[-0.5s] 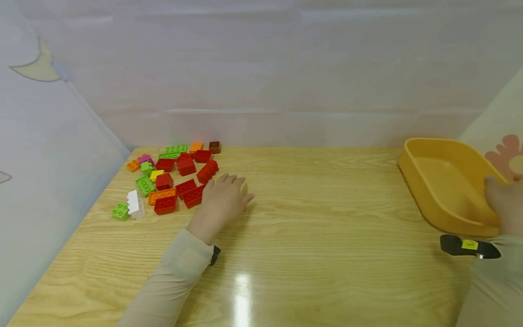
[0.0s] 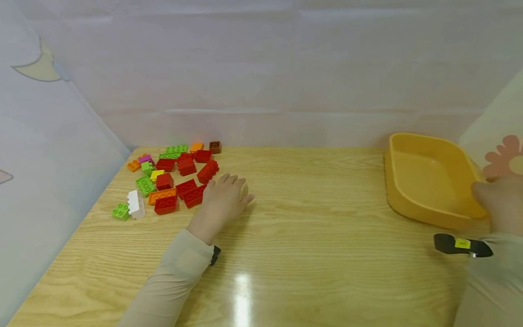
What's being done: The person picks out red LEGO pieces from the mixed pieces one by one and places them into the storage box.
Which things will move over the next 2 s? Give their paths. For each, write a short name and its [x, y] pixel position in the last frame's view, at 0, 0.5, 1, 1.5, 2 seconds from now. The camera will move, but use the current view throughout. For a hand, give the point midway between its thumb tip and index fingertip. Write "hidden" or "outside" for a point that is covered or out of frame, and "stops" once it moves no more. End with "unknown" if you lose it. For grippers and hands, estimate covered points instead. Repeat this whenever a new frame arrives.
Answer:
yellow storage box: hidden [404, 176] [360, 176] [320, 172] [292, 171]

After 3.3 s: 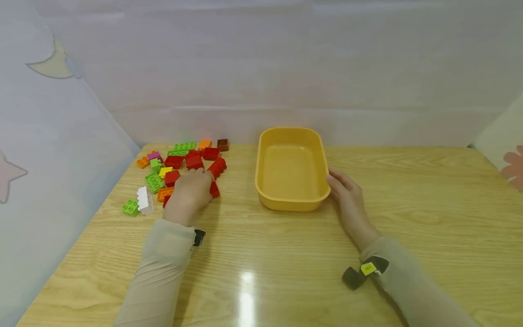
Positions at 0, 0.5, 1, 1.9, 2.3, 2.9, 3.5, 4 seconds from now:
long red LEGO brick: [213, 190] [220, 179] [242, 162] [284, 176] [296, 189] [288, 194] stops
left hand: [214, 190] [220, 178] [247, 161] [291, 177] [303, 193] [301, 189] [289, 177] unknown

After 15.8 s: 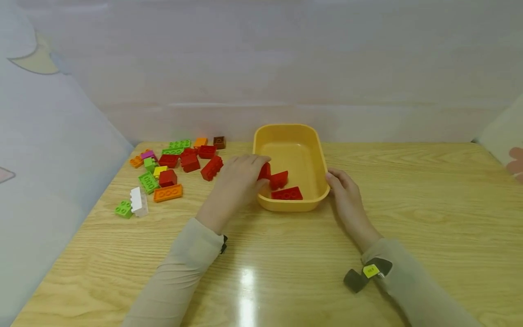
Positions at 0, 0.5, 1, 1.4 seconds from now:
red LEGO brick: [265, 172] [265, 187] stops
left hand: [274, 172] [273, 170] [260, 163] unknown

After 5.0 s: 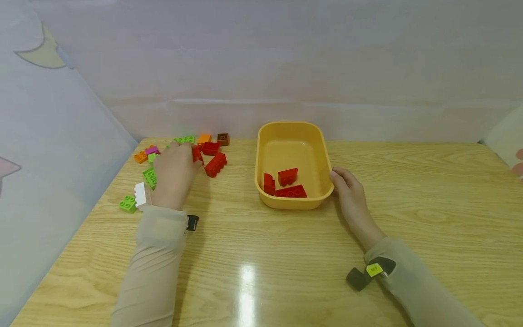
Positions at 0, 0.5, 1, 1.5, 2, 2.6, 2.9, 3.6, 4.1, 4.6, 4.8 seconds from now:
small red LEGO brick: hidden [211, 148] [243, 149] [267, 154] [284, 173] [288, 181] stops
left hand: [201, 157] [219, 150] [251, 152] [276, 160] [295, 175] [296, 180] [296, 180] [286, 170] [254, 156] [240, 159] [234, 159]

